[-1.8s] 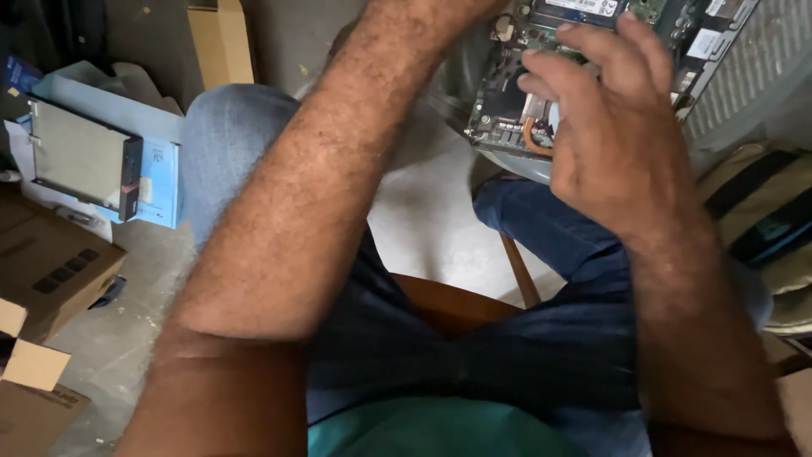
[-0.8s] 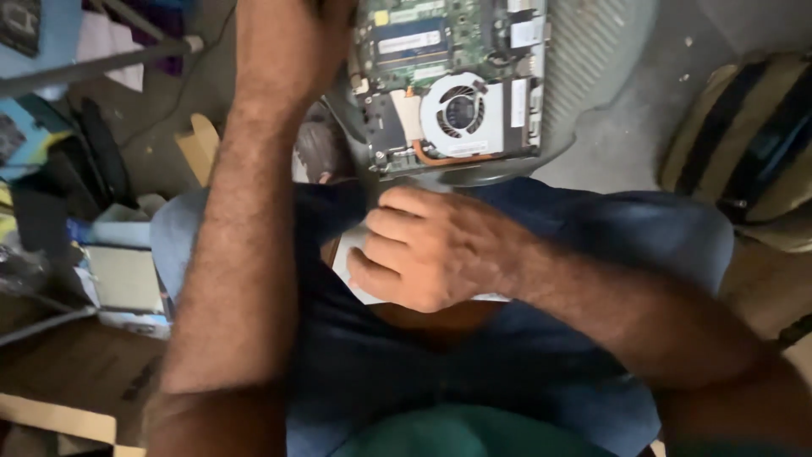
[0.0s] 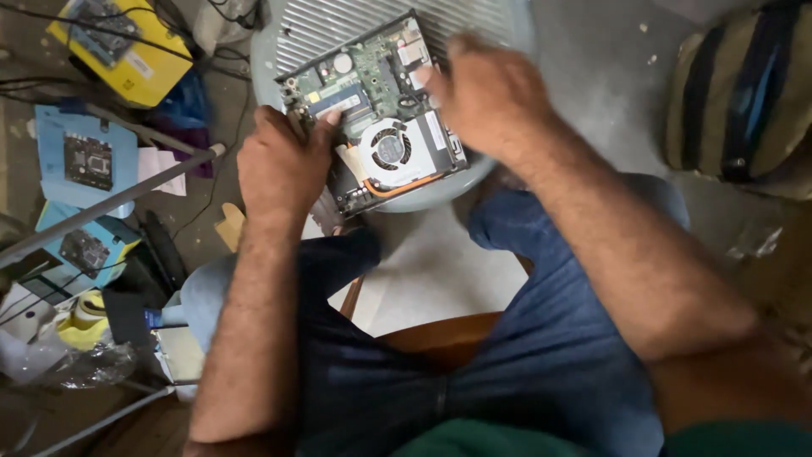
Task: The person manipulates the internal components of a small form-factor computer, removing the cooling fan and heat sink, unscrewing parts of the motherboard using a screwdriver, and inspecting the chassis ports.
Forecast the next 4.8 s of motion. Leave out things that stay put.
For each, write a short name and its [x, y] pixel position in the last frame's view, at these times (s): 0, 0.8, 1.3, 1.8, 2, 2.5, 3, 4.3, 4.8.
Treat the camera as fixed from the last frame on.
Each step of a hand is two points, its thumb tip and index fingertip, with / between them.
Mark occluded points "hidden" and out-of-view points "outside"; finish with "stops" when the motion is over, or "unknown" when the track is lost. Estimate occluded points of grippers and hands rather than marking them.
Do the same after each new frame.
open mini computer chassis with motherboard and fan: [373, 114] [388, 136] [378, 144] [373, 185] [380, 191] [385, 191] [390, 187] [409, 137] [413, 139]
left hand: [337, 118]/[285, 131] [288, 95]/[305, 113] [302, 91]/[348, 110] [367, 111]/[377, 108] [346, 100]/[381, 105] [329, 95]/[379, 97] [331, 95]/[382, 100] [302, 103]/[316, 116] [319, 107]/[325, 125]
right hand: [422, 78]/[459, 44] [467, 90]/[454, 97] [400, 328]/[409, 124] [358, 331]/[359, 207] [354, 331]/[359, 212] [353, 333]/[363, 210] [359, 327]/[369, 205] [434, 168]/[461, 71] [436, 175]/[458, 83]

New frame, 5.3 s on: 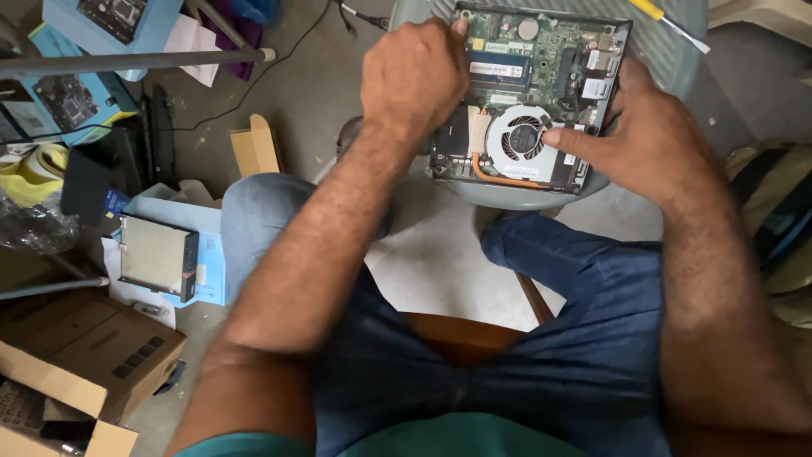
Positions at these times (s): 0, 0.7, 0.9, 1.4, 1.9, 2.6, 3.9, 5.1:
left hand: [464, 24]/[441, 51] [458, 20]/[425, 38] [457, 27]/[430, 39] [440, 20]/[426, 38] [437, 19]/[424, 32] outside/[391, 10] [422, 27]/[403, 16] [574, 310]/[611, 216]
right hand: [553, 143]/[610, 66] [557, 135]/[616, 59] [555, 134]/[618, 57] [588, 87]/[646, 21] [537, 142]/[560, 31] [731, 50]/outside outside/[723, 38] [559, 237]/[669, 112]

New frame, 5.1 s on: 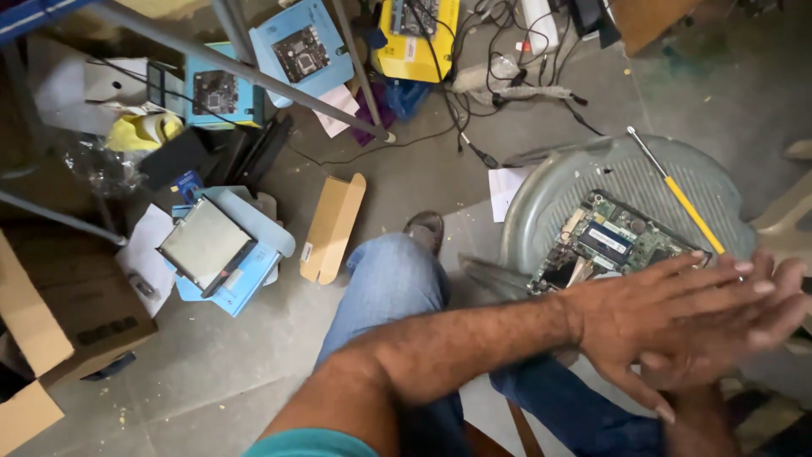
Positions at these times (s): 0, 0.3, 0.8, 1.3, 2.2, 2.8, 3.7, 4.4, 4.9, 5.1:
left hand: [664, 416]/[747, 335] [673, 410]/[749, 360] [695, 390]/[751, 368] [709, 406]/[757, 379] [698, 403]/[769, 365] [694, 413]/[764, 381] [695, 412]/[768, 370] [675, 384]/[733, 357] [692, 282]/[712, 219] [615, 149]/[590, 141]
right hand: [680, 344]/[785, 288] [679, 350]/[766, 289] [681, 346]/[755, 281] [684, 347]/[751, 285] [689, 345]/[741, 286] [693, 349]/[735, 291] [694, 347]/[720, 290] [663, 333]/[680, 274] [723, 294]/[778, 257] [741, 242]/[754, 232]

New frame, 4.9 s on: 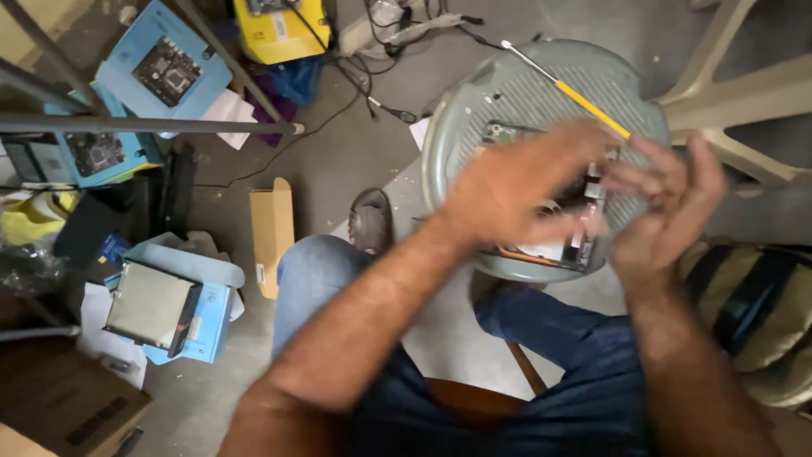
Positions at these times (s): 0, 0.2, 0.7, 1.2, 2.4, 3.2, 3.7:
open mini computer chassis with motherboard and fan: [546, 199] [546, 199] [543, 183] [532, 187] [507, 186] [510, 123] [527, 124]
left hand: [598, 223]/[599, 148] [488, 94]/[464, 90] [456, 249]/[433, 236] [450, 235]/[437, 232] [443, 239]/[421, 230] [440, 71]/[423, 67] [479, 69]/[459, 16]
right hand: [640, 215]/[688, 155] [653, 145]/[664, 129] [595, 139]/[598, 117] [592, 139]/[592, 127] [576, 156]/[596, 132] [564, 168]/[597, 148] [548, 213]/[564, 197]

